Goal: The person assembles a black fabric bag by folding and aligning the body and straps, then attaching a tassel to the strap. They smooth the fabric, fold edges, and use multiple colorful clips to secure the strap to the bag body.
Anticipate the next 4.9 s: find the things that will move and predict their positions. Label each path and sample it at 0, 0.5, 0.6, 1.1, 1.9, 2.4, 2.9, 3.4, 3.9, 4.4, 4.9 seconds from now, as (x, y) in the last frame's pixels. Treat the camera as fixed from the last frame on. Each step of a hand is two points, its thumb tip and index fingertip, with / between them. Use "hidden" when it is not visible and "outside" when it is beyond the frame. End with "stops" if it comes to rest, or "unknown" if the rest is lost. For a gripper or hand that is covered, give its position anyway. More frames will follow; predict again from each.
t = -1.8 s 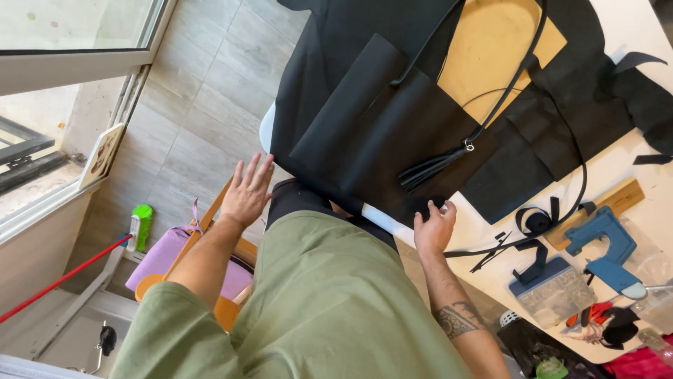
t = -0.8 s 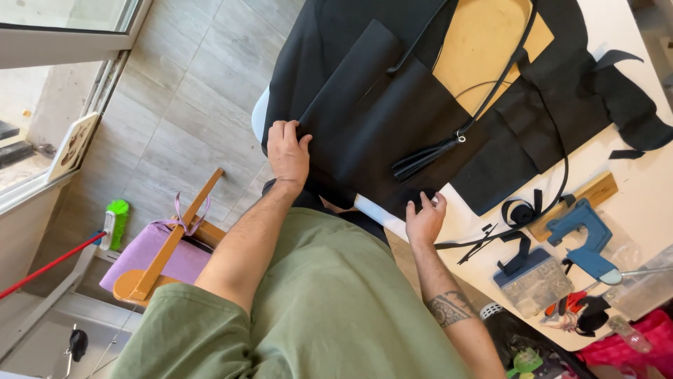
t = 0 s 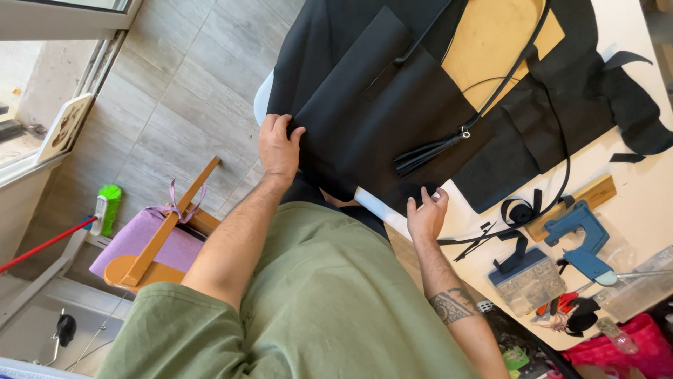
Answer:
black leather bag with strap and tassel: (379, 118) (379, 116) (380, 117) (377, 120) (374, 98) (372, 101) (395, 126) (514, 170) (577, 284) (603, 354) (571, 362)
left hand: (304, 127)/(290, 120) (306, 132)/(293, 122) (306, 133)/(295, 123) (308, 138)/(305, 114) (317, 129)/(299, 101) (308, 120)/(289, 97) (355, 150)/(348, 128) (557, 273)/(585, 266) outside outside outside
right hand: (410, 200)/(423, 188) (409, 201)/(423, 189) (409, 202)/(423, 189) (406, 201)/(425, 189) (401, 218)/(421, 198) (403, 233)/(412, 217) (410, 236)/(418, 216) (555, 302)/(561, 285) outside outside outside

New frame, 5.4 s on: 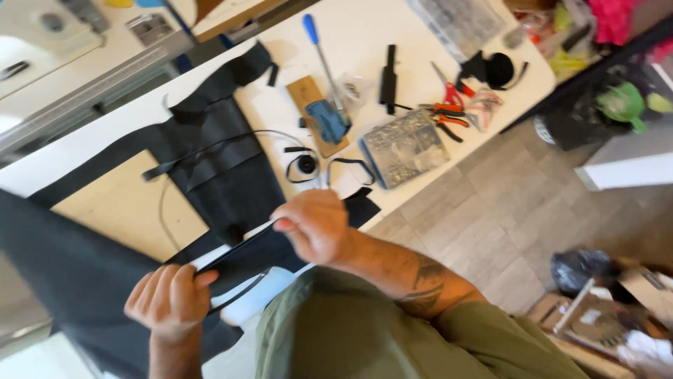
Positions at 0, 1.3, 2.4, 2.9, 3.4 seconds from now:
black leather bag with strap and tassel: (252, 258) (224, 252) (214, 257) (208, 278) (206, 272)
left hand: (214, 278)/(194, 279) (117, 320)/(119, 290) (85, 291)/(94, 296) (202, 269)/(189, 247) (190, 248)/(203, 241)
right hand: (284, 225)/(279, 220) (324, 136)/(329, 138) (335, 154)/(330, 173) (244, 221)/(252, 225) (232, 231)/(232, 226)

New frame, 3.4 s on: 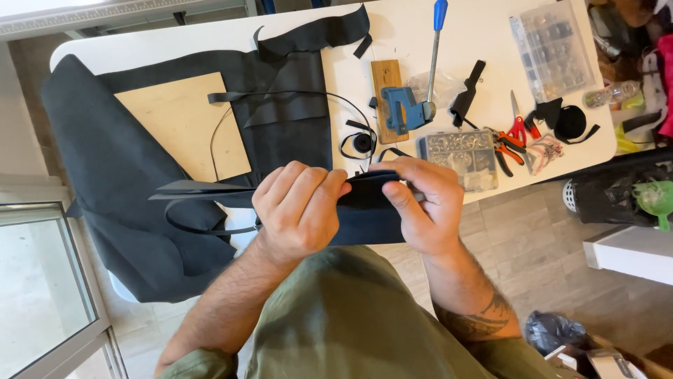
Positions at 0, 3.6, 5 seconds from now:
black leather bag with strap and tassel: (342, 205) (199, 354) (172, 255)
small glass jar: hidden (318, 175) (306, 129)
bunch of colorful clips: hidden (319, 175) (289, 170)
left hand: (348, 177)/(344, 177) outside (166, 301)/(158, 295)
right hand: (385, 176)/(372, 172) (312, 190)/(309, 165) (298, 138)/(304, 109)

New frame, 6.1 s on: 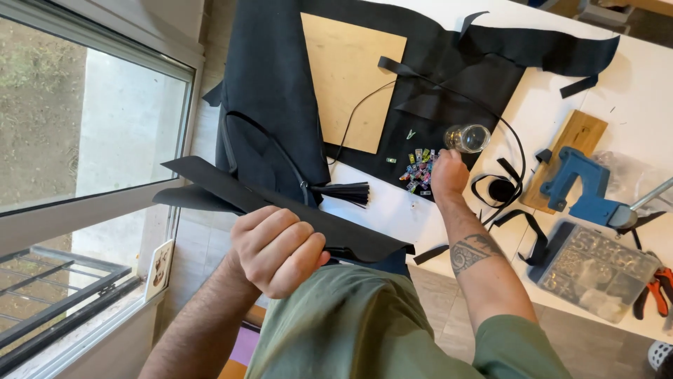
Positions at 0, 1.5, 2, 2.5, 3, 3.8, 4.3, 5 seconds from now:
black leather bag with strap and tassel: (289, 221) (258, 268) (281, 267) (306, 257) (305, 264) (306, 254) (310, 244) (308, 220)
clear white clip: hidden (363, 280) (379, 283) (436, 283) (470, 283) (462, 302) (462, 296) (531, 184)
left hand: (327, 256)/(322, 242) (324, 301)/(321, 271) (265, 262)/(273, 229) (223, 207)/(223, 208) (199, 241)/(220, 197) (189, 230)/(201, 201) (197, 218)/(201, 205) (158, 206)/(179, 201)
right hand: (440, 156)/(439, 151) (335, 295)/(354, 269) (337, 282)/(362, 268) (387, 275)/(421, 259) (421, 272)/(461, 259) (484, 262)/(514, 243) (493, 259)/(521, 240) (505, 152)/(526, 149)

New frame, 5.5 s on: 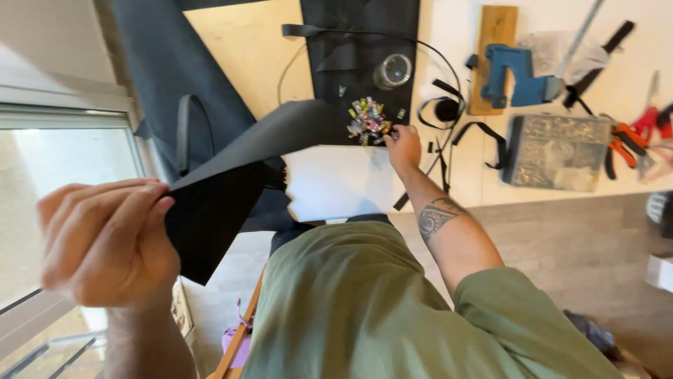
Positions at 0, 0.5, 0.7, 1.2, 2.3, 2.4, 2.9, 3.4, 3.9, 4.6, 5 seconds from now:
black leather bag with strap and tassel: (237, 174) (253, 157) (239, 150) (221, 173) (213, 233) (234, 226) (262, 204) (245, 210) (228, 211) (230, 217) (205, 221)
clear white clip: hidden hidden hidden hidden hidden (374, 167) (374, 177) (363, 172) (348, 159) hidden hidden
pink clip: (389, 133) (433, 121) (424, 87) (224, 196) (110, 235) (110, 234) (108, 263) (110, 272) (115, 260) (118, 244) (138, 240)
green clip: (401, 114) (401, 114) (401, 114) (401, 114) (401, 114) (401, 114) (401, 114) (405, 123) (406, 123) (284, 186) (242, 216)
left hand: (154, 187)/(165, 192) (196, 174)/(202, 182) (211, 169)/(214, 179) (199, 188)/(204, 198) (96, 249)/(88, 227) (209, 252)/(198, 210) (215, 224)/(212, 228) (227, 224)/(211, 229) (221, 218)/(213, 225) (220, 207)/(212, 230) (203, 209)/(224, 226)
right hand: (385, 134)/(394, 125) (439, 120)/(431, 110) (427, 84)/(437, 86) (230, 192)/(255, 202) (252, 195)/(258, 194) (246, 208)/(247, 203) (337, 270)/(342, 261) (411, 119)/(410, 118) (406, 119)/(407, 116) (288, 191)/(302, 180) (250, 211)/(265, 207)

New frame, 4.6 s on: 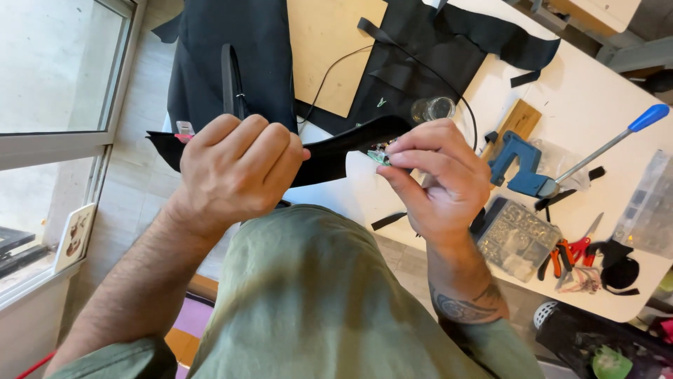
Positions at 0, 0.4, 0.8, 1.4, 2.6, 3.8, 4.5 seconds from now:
black leather bag with strap and tassel: (305, 160) (273, 153) (268, 156) (296, 163) (319, 182) (284, 177) (267, 177)
pink clip: (184, 132) (196, 137) (202, 130) (178, 121) (178, 155) (174, 160) (131, 169)
green clip: (379, 157) (334, 166) (310, 156) (307, 165) hidden hidden hidden
yellow clip: hidden hidden hidden hidden hidden (398, 177) (322, 166)
left hand: (308, 147)/(274, 165) (284, 140)/(283, 167) (291, 140)/(281, 172) (293, 140)/(245, 184) (317, 168)/(305, 178) (314, 174)/(318, 187) (286, 170)/(295, 175)
right hand: (375, 163)/(392, 159) (341, 164)/(359, 167) (315, 148)/(326, 153) (385, 160)/(381, 154) (426, 141)/(427, 135) (396, 173)/(406, 180) (484, 148)/(479, 136)

